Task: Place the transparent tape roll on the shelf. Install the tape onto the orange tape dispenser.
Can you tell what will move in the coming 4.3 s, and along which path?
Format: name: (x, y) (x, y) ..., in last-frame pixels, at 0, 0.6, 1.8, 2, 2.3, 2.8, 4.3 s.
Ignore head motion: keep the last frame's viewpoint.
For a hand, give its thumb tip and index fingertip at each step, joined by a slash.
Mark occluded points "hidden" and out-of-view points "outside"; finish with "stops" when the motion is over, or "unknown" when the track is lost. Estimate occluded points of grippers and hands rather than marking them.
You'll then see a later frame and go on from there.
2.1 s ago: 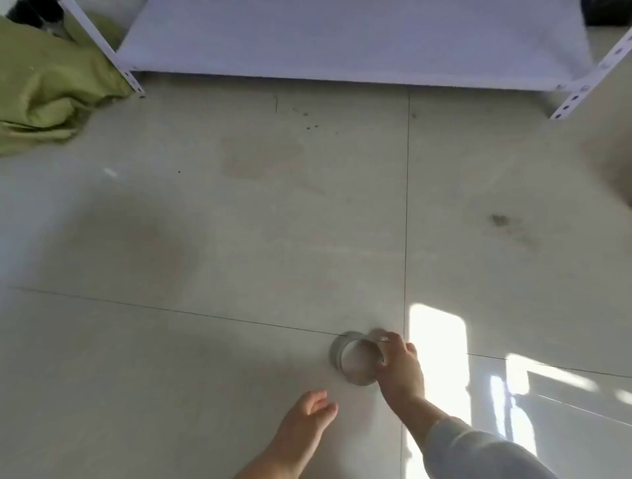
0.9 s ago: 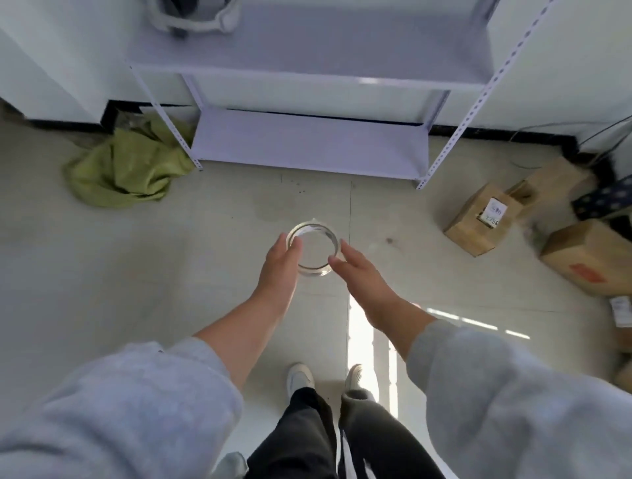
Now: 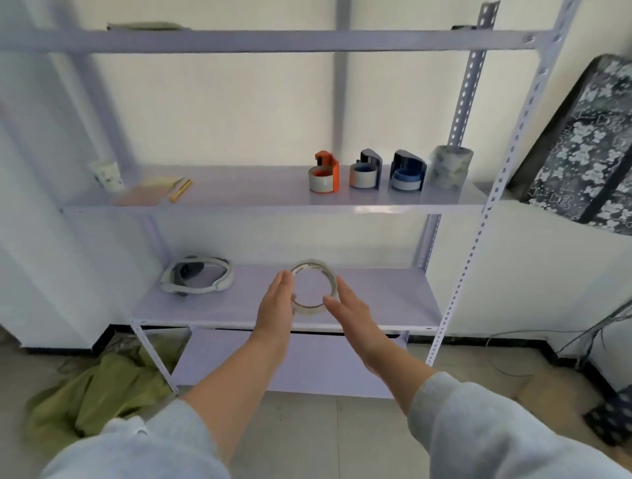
narrow transparent tape roll: (311, 286) (288, 195) (275, 185) (275, 185) (275, 185) (275, 185) (254, 191)
orange tape dispenser: (325, 172) (325, 172) (325, 172) (332, 166) (333, 167) (328, 152) (328, 152)
used tape roll with green patterned core: (321, 180) (321, 180) (332, 169) (331, 173) (329, 177) (319, 154) (291, 165)
left hand: (289, 271)/(305, 274) (271, 183)/(282, 186) (323, 173)/(327, 167) (320, 174)/(324, 167) (316, 173)/(322, 164) (307, 151)/(308, 146) (267, 190)/(238, 170)
right hand: (320, 293)/(331, 272) (289, 203)/(307, 188) (323, 183)/(321, 171) (338, 182)/(336, 167) (347, 180)/(348, 168) (321, 170)/(328, 148) (299, 189)/(300, 167)

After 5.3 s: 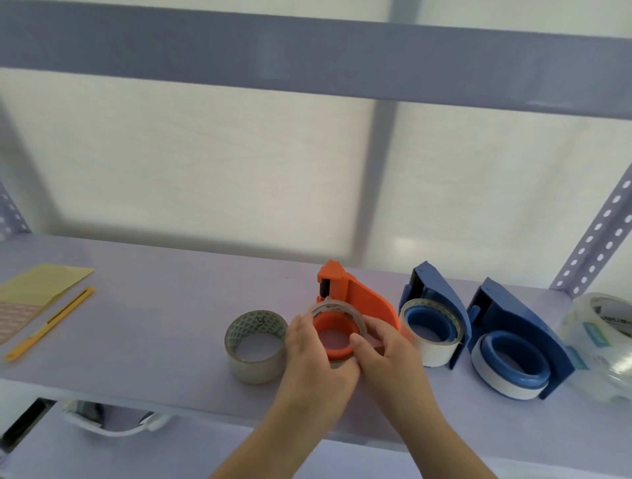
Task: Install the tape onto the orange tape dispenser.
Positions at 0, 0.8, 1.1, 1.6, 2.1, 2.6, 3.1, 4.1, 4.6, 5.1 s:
narrow transparent tape roll: (336, 328) (349, 347) (347, 348) (315, 355) (331, 353) (326, 359) (349, 370) (333, 398) (329, 395) (324, 401)
orange tape dispenser: (351, 308) (366, 318) (371, 317) (351, 342) (355, 335) (348, 344) (347, 356) (370, 401) (373, 403) (373, 410)
left hand: (363, 350)/(319, 304) (337, 329)/(334, 332) (346, 335)/(358, 336) (326, 330)/(339, 344) (351, 361)/(350, 340) (349, 363)/(361, 348) (381, 406)/(372, 410) (333, 422)/(354, 431) (318, 422)/(351, 408) (316, 383)/(343, 355)
right hand: (353, 333)/(351, 313) (371, 346)/(351, 327) (371, 357)/(355, 319) (389, 357)/(381, 327) (357, 369)/(357, 353) (361, 353)/(390, 326) (347, 355)/(343, 350) (414, 303)/(416, 307) (431, 294)/(436, 298) (464, 294)/(467, 301)

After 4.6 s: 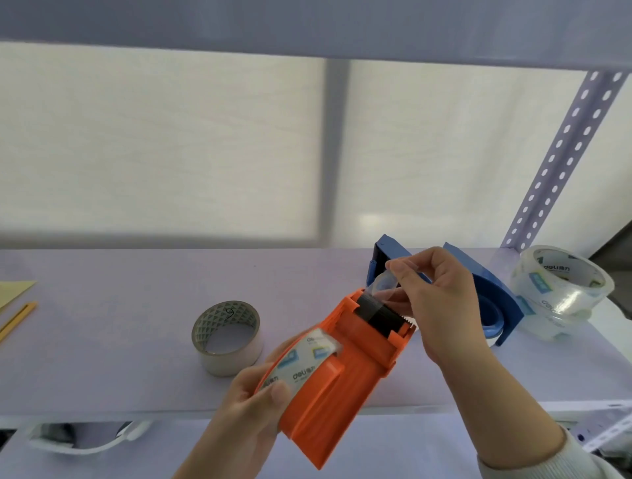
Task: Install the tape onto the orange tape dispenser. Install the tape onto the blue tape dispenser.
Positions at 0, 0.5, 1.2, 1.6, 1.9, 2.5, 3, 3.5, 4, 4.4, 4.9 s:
narrow transparent tape roll: (300, 373) (298, 381) (274, 371) (265, 351) (266, 343) (261, 327) (311, 328) (311, 340) (310, 324) (305, 326) (305, 326)
orange tape dispenser: (341, 373) (345, 381) (329, 364) (319, 341) (319, 331) (308, 312) (336, 300) (323, 306) (322, 295) stops
used tape roll with green patterned core: (401, 302) (401, 302) (401, 302) (401, 302) (401, 302) (401, 302) (401, 302) (401, 302) (401, 302) (401, 302) (392, 314)
blue tape dispenser: (389, 260) (389, 260) (389, 260) (389, 260) (389, 260) (389, 260) (389, 260) (389, 260) (389, 260) (389, 260) (416, 286)
left hand: (289, 401)/(323, 383) (288, 364)/(313, 333) (254, 354)/(298, 338) (222, 376)/(280, 320) (232, 357)/(285, 307) (230, 322)/(275, 290) (281, 326)/(294, 312) (299, 343)/(274, 306) (323, 343)/(320, 312) (407, 347)/(402, 300) (401, 321)/(371, 290)
right hand: (394, 263)/(398, 266) (424, 259)/(427, 266) (410, 298)/(418, 297) (330, 347)/(323, 320) (329, 325)/(307, 317) (348, 326)/(308, 325) (335, 320)/(330, 310) (318, 319)/(332, 302) (351, 326)/(370, 306) (381, 341)/(408, 300) (372, 357)/(377, 330)

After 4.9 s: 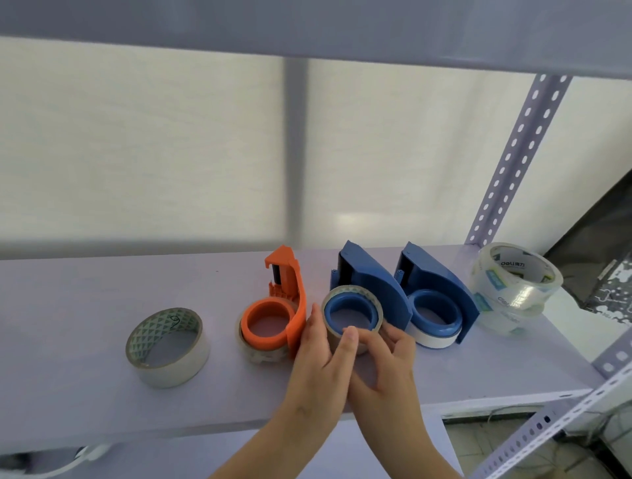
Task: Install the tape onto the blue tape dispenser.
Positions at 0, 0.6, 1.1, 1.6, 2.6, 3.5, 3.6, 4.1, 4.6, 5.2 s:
used tape roll with green patterned core: (353, 317) (346, 317) (350, 297) (155, 308) (148, 329) (146, 322) stops
blue tape dispenser: (367, 291) (365, 293) (358, 305) (358, 305) (358, 305) (358, 305) (358, 305) (358, 305) (377, 299) (424, 281)
wide transparent tape roll: (516, 277) (516, 277) (516, 277) (516, 277) (516, 277) (516, 277) (516, 277) (516, 277) (508, 276) (472, 273)
left hand: (358, 325)/(332, 294) (347, 318)/(331, 288) (340, 323)/(313, 273) (98, 316)/(124, 274) (94, 331)/(119, 293) (80, 323)/(90, 283) (72, 320)/(65, 276) (358, 292)/(335, 249) (339, 314)/(326, 290) (359, 275)/(350, 271)
right hand: (332, 363)/(335, 336) (347, 351)/(363, 304) (335, 345)/(372, 279) (167, 397)/(193, 298) (132, 400)/(178, 310) (126, 389)/(187, 301) (153, 381)/(193, 307) (450, 300)/(446, 294) (503, 297)/(502, 283) (493, 308)/(489, 289)

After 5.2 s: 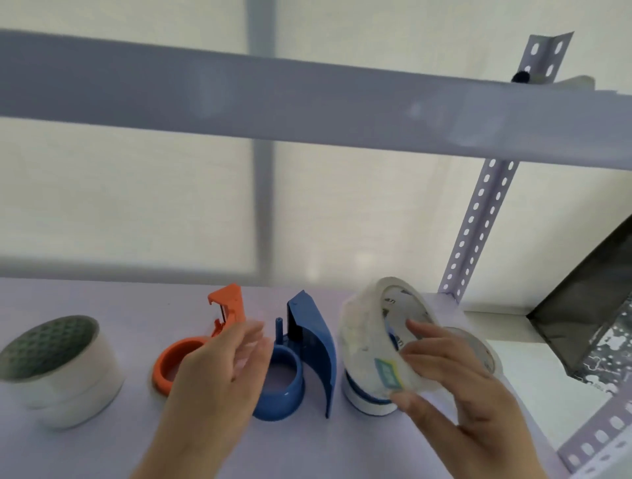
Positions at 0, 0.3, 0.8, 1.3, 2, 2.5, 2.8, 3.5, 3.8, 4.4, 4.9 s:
blue tape dispenser: (296, 356) (296, 356) (288, 362) (299, 339) (295, 346) (264, 404) (275, 401) (280, 404) (277, 418) (275, 416) (278, 419)
wide transparent tape roll: (390, 339) (314, 365) (321, 335) (285, 359) (284, 374) (278, 397) (281, 407) (297, 431) (276, 434) stops
left hand: (274, 329)/(271, 322) (306, 401)/(301, 307) (282, 363)/(258, 367) (273, 384)/(275, 379) (257, 399)/(256, 374) (293, 403)/(295, 386) (295, 431)/(299, 403) outside/(297, 412) (287, 448)/(301, 425) (275, 477)/(296, 422) (273, 471)/(294, 420)
right hand: (392, 386)/(389, 363) (313, 421)/(311, 398) (319, 376)/(317, 346) (259, 395)/(261, 372) (273, 435)/(275, 413) (254, 455)/(259, 410) (290, 415)/(299, 362) (335, 314)/(330, 321) (334, 321)/(329, 330) (349, 376)/(337, 368) (346, 362)/(338, 361)

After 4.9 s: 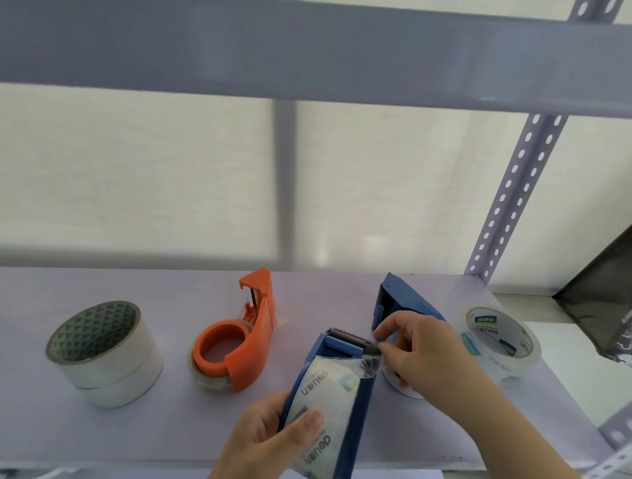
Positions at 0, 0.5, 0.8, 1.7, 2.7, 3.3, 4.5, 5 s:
blue tape dispenser: (331, 397) (331, 398) (330, 396) (324, 405) (319, 410) (311, 409) hidden hidden
wide transparent tape roll: (323, 415) (322, 414) (321, 413) (313, 418) (306, 434) (293, 436) hidden hidden
left hand: (332, 446)/(339, 398) (323, 424)/(334, 392) (323, 426)/(336, 389) (320, 401)/(330, 391) (317, 434)/(319, 420) (292, 462)/(306, 429) unknown
right hand: (382, 342)/(375, 341) (374, 334)/(363, 334) (383, 336)/(363, 355) (392, 383)/(367, 368) (388, 313)/(359, 319) (400, 289)/(373, 292) unknown

